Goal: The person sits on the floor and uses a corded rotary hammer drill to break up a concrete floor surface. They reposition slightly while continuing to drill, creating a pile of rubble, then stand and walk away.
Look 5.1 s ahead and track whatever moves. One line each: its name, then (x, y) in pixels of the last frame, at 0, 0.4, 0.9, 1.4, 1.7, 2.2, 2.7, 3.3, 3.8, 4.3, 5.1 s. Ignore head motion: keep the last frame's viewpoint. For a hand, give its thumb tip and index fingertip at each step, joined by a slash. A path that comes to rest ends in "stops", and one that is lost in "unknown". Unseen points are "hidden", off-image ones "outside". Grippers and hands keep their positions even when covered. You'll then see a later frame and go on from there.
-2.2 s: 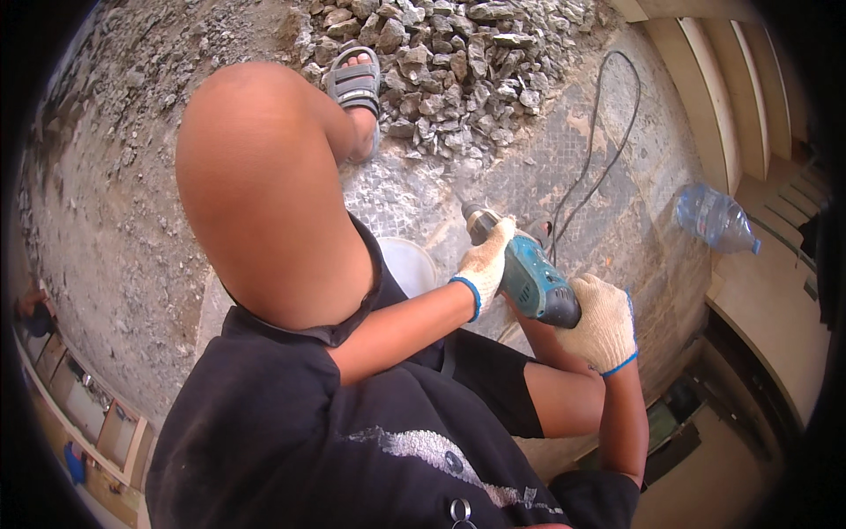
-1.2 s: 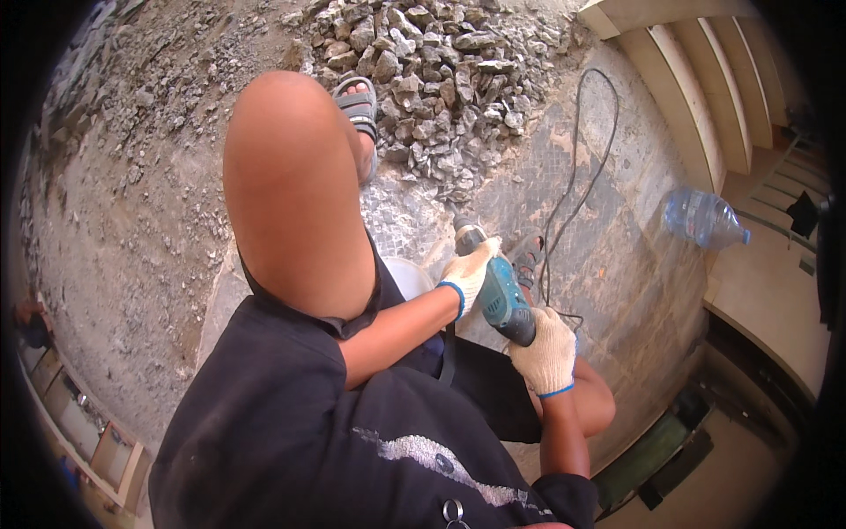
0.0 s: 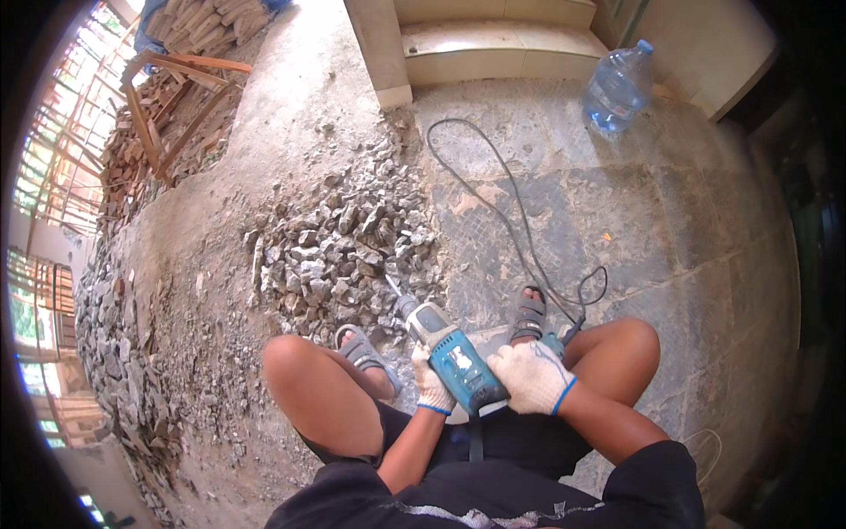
teal corded rotary hammer drill: (449, 352) (439, 351) (413, 254) (803, 186) (774, 349) (648, 426) (672, 349) (697, 427) (707, 425) (729, 440) (725, 477)
left hand: (419, 344)/(436, 329) (410, 343)/(439, 340) (414, 183)/(434, 216) (784, 149)/(777, 194) (739, 173)/(728, 191) (676, 121)/(656, 119) (769, 193)/(757, 195) (793, 297)/(782, 292) (788, 319)/(780, 313) (790, 367)/(782, 362) (798, 386)/(794, 368)
right hand: (511, 389)/(501, 372) (495, 377)/(488, 358) (474, 334)/(474, 305) unknown

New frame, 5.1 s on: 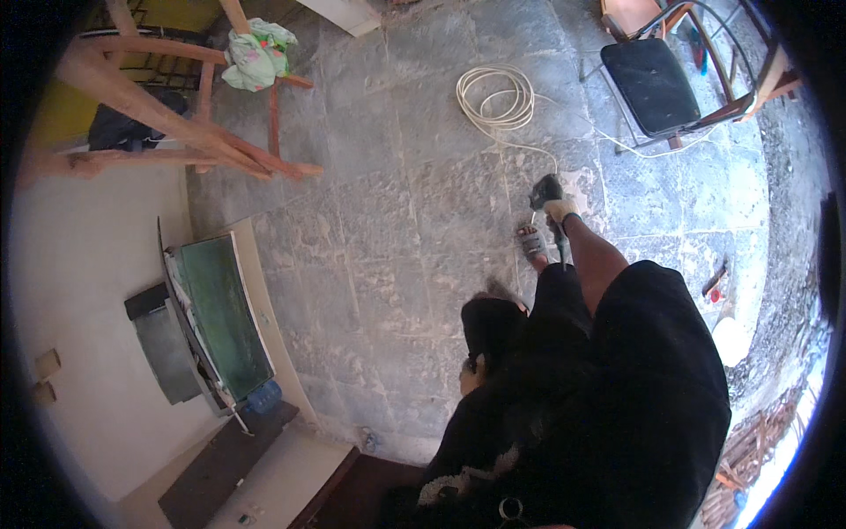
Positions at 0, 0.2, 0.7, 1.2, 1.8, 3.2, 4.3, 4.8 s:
teal corded rotary hammer drill: (545, 193) (524, 182) (521, 195) (544, 194) (550, 200) (557, 208) stops
left hand: (483, 357)/(473, 358) (495, 358)/(487, 369) (498, 359)/(482, 369) (490, 374)/(469, 369) (487, 358)/(469, 353) (395, 203)/(402, 215) (363, 68)/(362, 78) (351, 11)/(350, 24)
right hand: (548, 210)/(551, 220) (521, 190)/(523, 193) (530, 195)/(530, 201) (564, 192)/(568, 199) (578, 213)/(589, 207) (546, 232)/(552, 235) (458, 87)/(473, 94) (455, 73)/(464, 89)

